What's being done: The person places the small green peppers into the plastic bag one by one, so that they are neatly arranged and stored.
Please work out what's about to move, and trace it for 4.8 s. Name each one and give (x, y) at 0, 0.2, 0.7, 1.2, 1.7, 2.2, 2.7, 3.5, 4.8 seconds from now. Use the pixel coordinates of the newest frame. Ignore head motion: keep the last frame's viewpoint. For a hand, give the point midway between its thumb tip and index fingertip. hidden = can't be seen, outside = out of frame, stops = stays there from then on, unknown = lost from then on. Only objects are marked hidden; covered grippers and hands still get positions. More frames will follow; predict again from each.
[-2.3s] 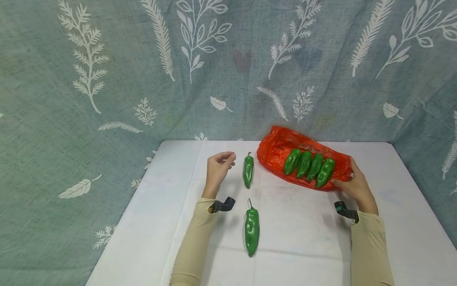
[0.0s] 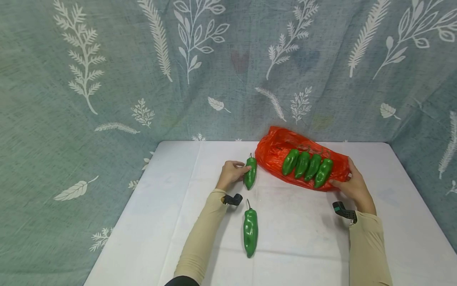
small green pepper: (251, 172) (250, 173) (249, 173) (247, 171) (248, 169) (250, 167) (254, 163) (266, 154) (279, 152)
left hand: (239, 166) (239, 166) (238, 166) (236, 164) (237, 162) (240, 160) (244, 156) (254, 146) (268, 145)

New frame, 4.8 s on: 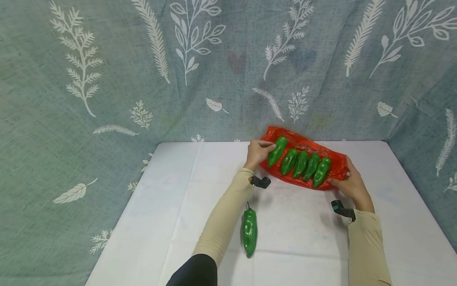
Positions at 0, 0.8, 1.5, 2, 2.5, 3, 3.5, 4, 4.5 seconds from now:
small green pepper: (277, 152) (279, 155) (279, 156) (282, 158) stops
left hand: (266, 145) (267, 148) (268, 149) (270, 151) (272, 152) (273, 153) (273, 151) (277, 146) (271, 146)

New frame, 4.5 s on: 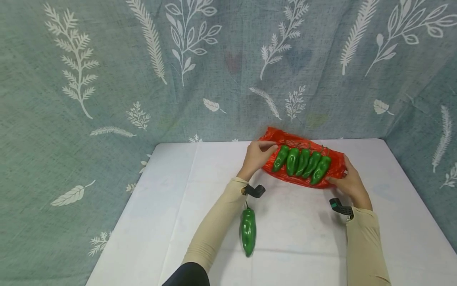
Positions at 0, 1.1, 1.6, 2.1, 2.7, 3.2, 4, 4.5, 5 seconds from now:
small green pepper: (248, 231) (248, 231) (248, 231) (248, 231) (248, 231) (248, 231) (247, 230) (246, 226) (241, 218)
left hand: (269, 145) (241, 168) (228, 185) (224, 201) (228, 217) (234, 222) (235, 222) (232, 218) (228, 211)

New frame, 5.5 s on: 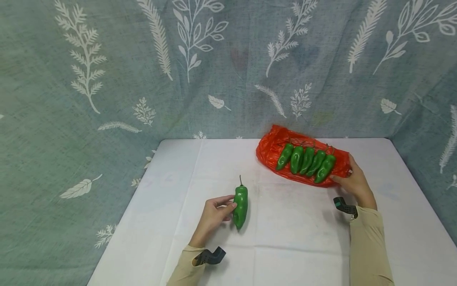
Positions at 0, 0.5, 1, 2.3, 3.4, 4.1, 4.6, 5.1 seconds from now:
small green pepper: (241, 207) (242, 200) (244, 189) (250, 160) (260, 146) (268, 143) (273, 144) (275, 148)
left hand: (227, 199) (228, 193) (230, 183) (237, 155) (247, 141) (255, 138) (261, 139) (263, 143)

